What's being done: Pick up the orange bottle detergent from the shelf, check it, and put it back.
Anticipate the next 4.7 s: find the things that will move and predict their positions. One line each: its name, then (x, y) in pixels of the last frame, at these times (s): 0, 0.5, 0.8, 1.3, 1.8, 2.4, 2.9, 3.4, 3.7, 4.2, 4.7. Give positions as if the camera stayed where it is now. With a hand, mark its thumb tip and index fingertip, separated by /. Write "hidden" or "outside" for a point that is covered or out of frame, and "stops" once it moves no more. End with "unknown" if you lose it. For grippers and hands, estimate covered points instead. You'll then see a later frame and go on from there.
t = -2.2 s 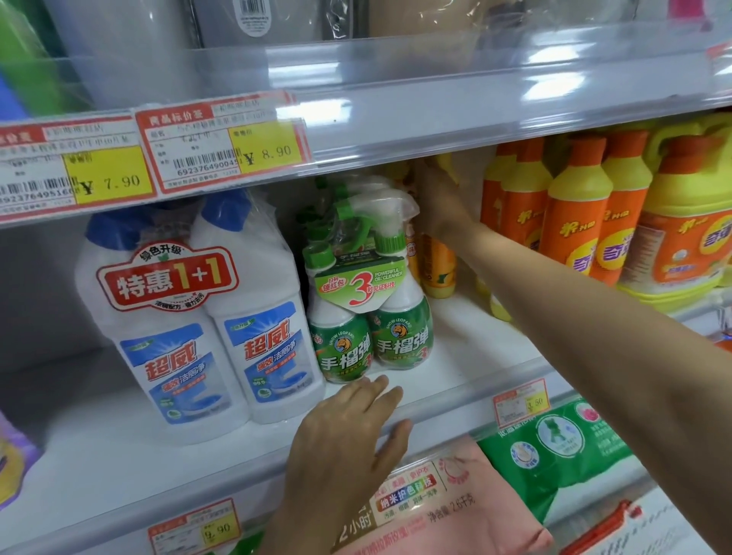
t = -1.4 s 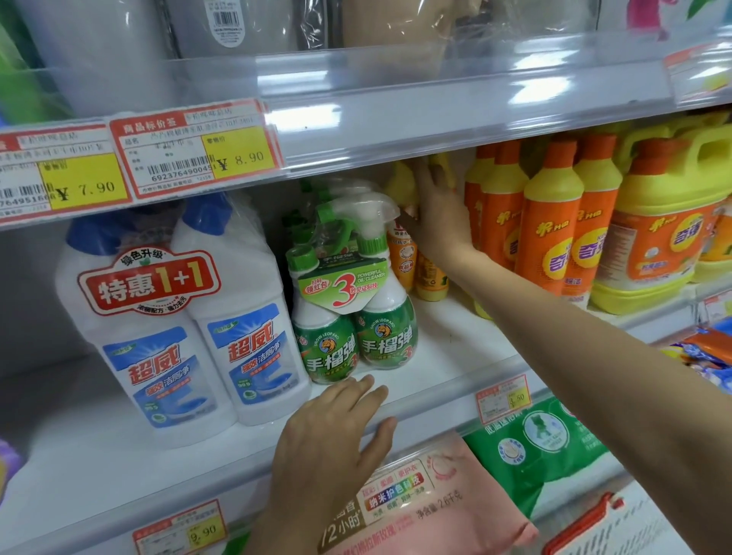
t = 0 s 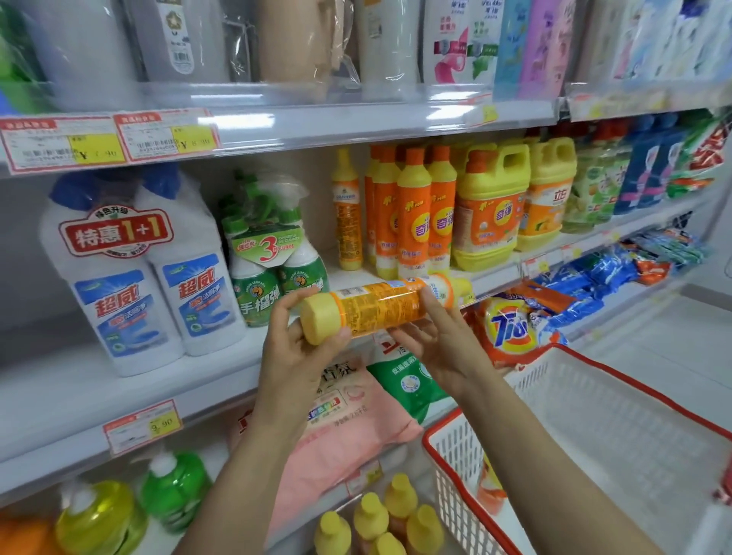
orange detergent bottle with yellow cap: (383, 307) (400, 309) (388, 324) (376, 217) (339, 222) (331, 216) stops
orange detergent bottle with yellow cap: (333, 538) (333, 538) (333, 538) hidden hidden hidden hidden (331, 546) (329, 532) (330, 410) (313, 456)
left hand: (350, 330)/(319, 290) (393, 357)/(361, 322) (364, 384)/(371, 356) (312, 336)/(312, 306) (308, 337)/(311, 318) (310, 341)/(311, 323) (306, 345)/(303, 325) (340, 550)/(341, 508) (327, 525)/(325, 503) (342, 447)/(328, 381) (323, 471)/(316, 434)
right hand: (419, 290)/(416, 287) (427, 288)/(459, 268) (431, 263)/(431, 248) (375, 207)/(415, 174) (323, 210)/(357, 173) (319, 255)/(349, 227) (332, 269)/(348, 248) (354, 471)/(345, 467) (356, 518)/(344, 469) (336, 435)/(337, 389) (349, 477)/(346, 432)

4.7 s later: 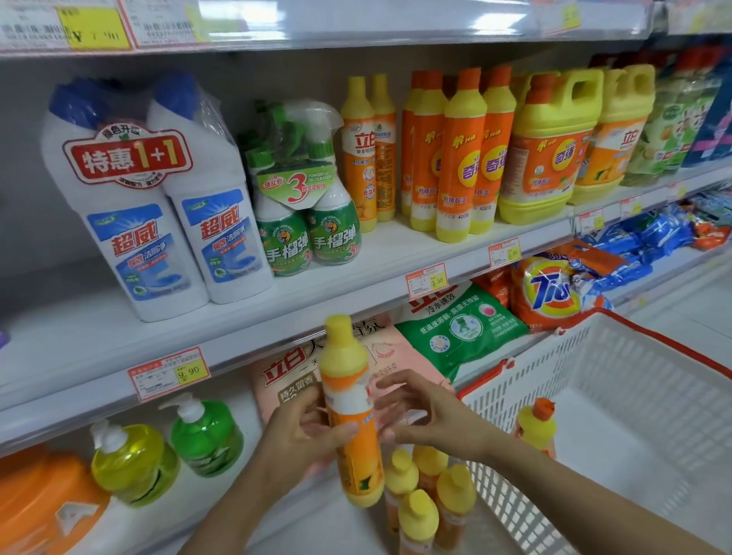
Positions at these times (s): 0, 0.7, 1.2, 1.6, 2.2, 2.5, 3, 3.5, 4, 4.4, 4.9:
orange detergent bottle with yellow cap: (351, 412) (319, 379) (317, 258) (313, 260) (303, 251) (316, 234) (405, 171) (402, 158) stops
orange detergent bottle with yellow cap: (399, 486) (401, 418) (448, 156) (403, 158) (369, 164) (367, 161) (363, 154) stops
orange detergent bottle with yellow cap: (430, 467) (430, 467) (430, 467) (430, 467) (430, 467) (430, 467) (430, 467) (430, 467) (430, 467) (431, 462) (445, 406)
orange detergent bottle with yellow cap: (417, 526) (417, 526) hidden hidden hidden hidden hidden hidden hidden (420, 521) (407, 512)
left hand: (360, 428)/(350, 389) (331, 394)/(320, 353) (333, 281)/(315, 251) (327, 275)/(309, 251) (312, 263)/(296, 242) (330, 249)/(313, 226) (394, 221)/(364, 183) (370, 292)/(370, 250) (389, 355)/(396, 342) (423, 499)/(422, 482) (407, 510)/(404, 478)
right hand: (385, 434)/(381, 389) (410, 372)/(420, 366) (501, 105)/(509, 113) (418, 102)/(430, 102) (358, 185)/(384, 143) (370, 166)/(396, 149) (409, 160)/(416, 152) (396, 149)/(419, 148) (412, 250)/(411, 235) (428, 446)/(420, 424) (459, 360)/(455, 348)

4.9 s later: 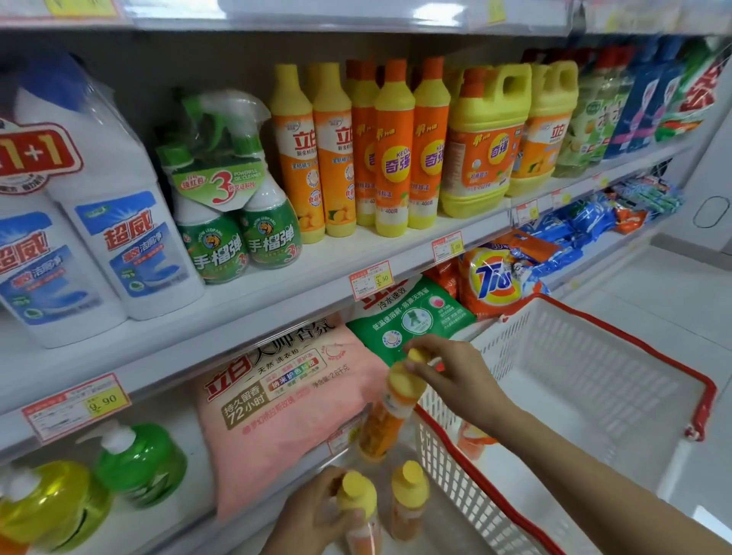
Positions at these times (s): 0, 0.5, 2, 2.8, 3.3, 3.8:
orange detergent bottle with yellow cap: (392, 406) (427, 225) (357, 154) (363, 100) stops
orange detergent bottle with yellow cap: (360, 515) (294, 363) (258, 199) (319, 128) (320, 147) (305, 133)
left hand: (361, 513)/(357, 480) (293, 332)/(280, 307) (251, 194)/(243, 169) (300, 159)/(293, 141) (309, 306)/(308, 255) (314, 348)/(296, 272)
right hand: (404, 359)/(402, 347) (491, 143)/(489, 134) (343, 165)/(370, 100) (305, 177)/(336, 132) (298, 169)/(346, 141) (363, 352)/(366, 343)

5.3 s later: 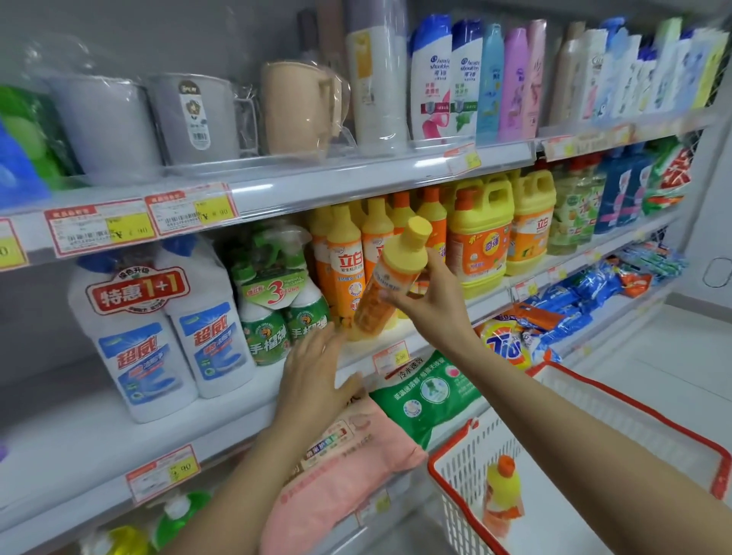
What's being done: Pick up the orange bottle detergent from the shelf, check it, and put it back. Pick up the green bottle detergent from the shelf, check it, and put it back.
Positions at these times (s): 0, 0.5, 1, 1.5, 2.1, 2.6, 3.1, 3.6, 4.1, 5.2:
orange detergent bottle with yellow cap: (391, 278) (367, 268) (368, 267) (362, 269) (360, 270) (346, 269) stops
green spray detergent twin pack: (279, 298) (279, 298) (279, 298) (279, 298) (279, 298) (279, 298) (273, 292) (271, 302) (329, 314) (391, 367)
left hand: (366, 362)/(344, 316) (353, 384)/(343, 341) (349, 383)/(342, 341) (347, 381)/(342, 337) (346, 384)/(342, 340) (343, 389)/(341, 342) (254, 379)/(235, 324) (250, 377)/(232, 326) (318, 376)/(283, 330) (349, 393)/(363, 387)
right hand: (376, 293)/(400, 256) (352, 260)/(376, 233) (370, 312)/(387, 245) (366, 312)/(383, 285) (356, 318)/(377, 287) (338, 315)/(366, 294) (270, 279)/(300, 241) (282, 291)/(305, 268) (361, 286)/(379, 267) (409, 341)/(406, 334)

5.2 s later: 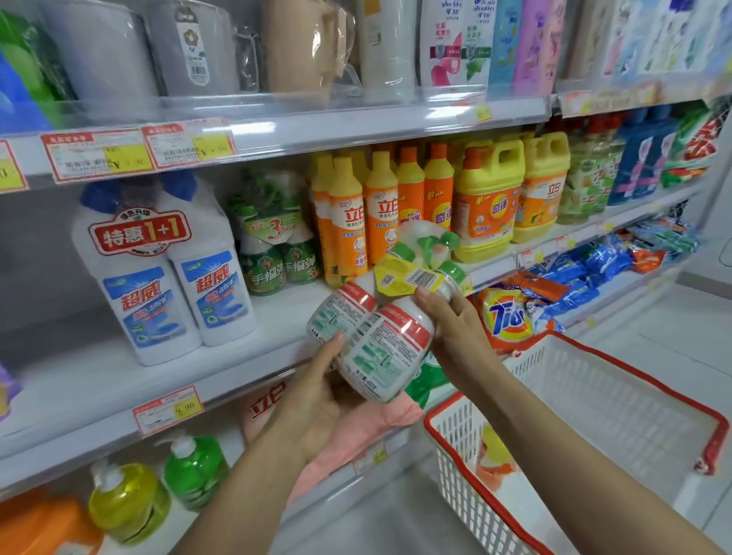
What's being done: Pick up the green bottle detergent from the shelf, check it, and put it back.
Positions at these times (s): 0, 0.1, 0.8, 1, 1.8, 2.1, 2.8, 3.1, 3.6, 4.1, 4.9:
green spray detergent twin pack: (389, 309) (382, 306) (379, 318) (374, 313) (363, 321) (370, 315) (362, 426) (360, 482) (364, 538) outside hidden
left hand: (346, 336)/(362, 336) (346, 339)/(355, 331) (385, 379)/(329, 313) (375, 371)/(323, 296) (311, 309)/(320, 312) (341, 355)/(319, 320) (360, 465)/(338, 411) (343, 478)/(330, 425) (280, 421)/(270, 357) (279, 410)/(269, 351) (266, 354)/(258, 317)
right hand: (408, 289)/(407, 286) (407, 290)/(404, 279) (376, 294)/(405, 288) (391, 292)/(409, 277) (390, 319)/(394, 272) (412, 285)/(434, 258) (382, 376)/(378, 335) (366, 447)/(363, 430) (372, 519)/(366, 497) outside/(398, 545) (281, 271)/(279, 256)

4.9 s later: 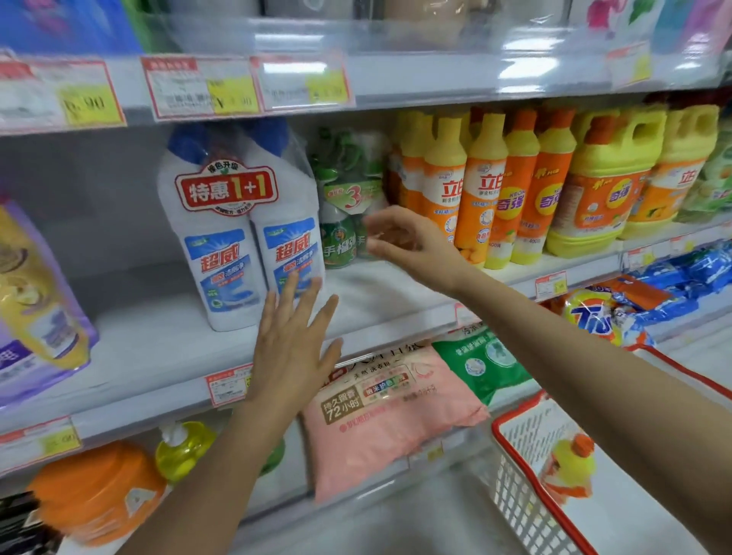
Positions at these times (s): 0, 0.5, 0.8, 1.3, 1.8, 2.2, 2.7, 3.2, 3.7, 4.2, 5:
green spray detergent twin pack: (350, 200) (351, 203) (349, 212) (392, 200) (428, 300) (450, 344) (451, 354) (471, 343) (496, 352) (467, 373) (469, 359)
left hand: (339, 334)/(332, 293) (330, 337)/(324, 300) (331, 330)/(324, 291) (339, 313)/(323, 273) (395, 319)/(375, 317) (443, 387)/(399, 315) (413, 313)/(427, 346) (479, 396)/(440, 288) (510, 383)/(467, 301) (447, 395)/(428, 328) (403, 346)/(431, 360)
right hand: (367, 246)/(364, 228) (348, 191)/(389, 162) (343, 199)/(368, 185) (417, 175)/(440, 175) (471, 276)/(472, 302) (487, 347)/(487, 263) (486, 368)/(489, 315) (497, 343)/(496, 279) (492, 357)/(505, 268) (527, 293)/(518, 311) (532, 304)/(542, 287)

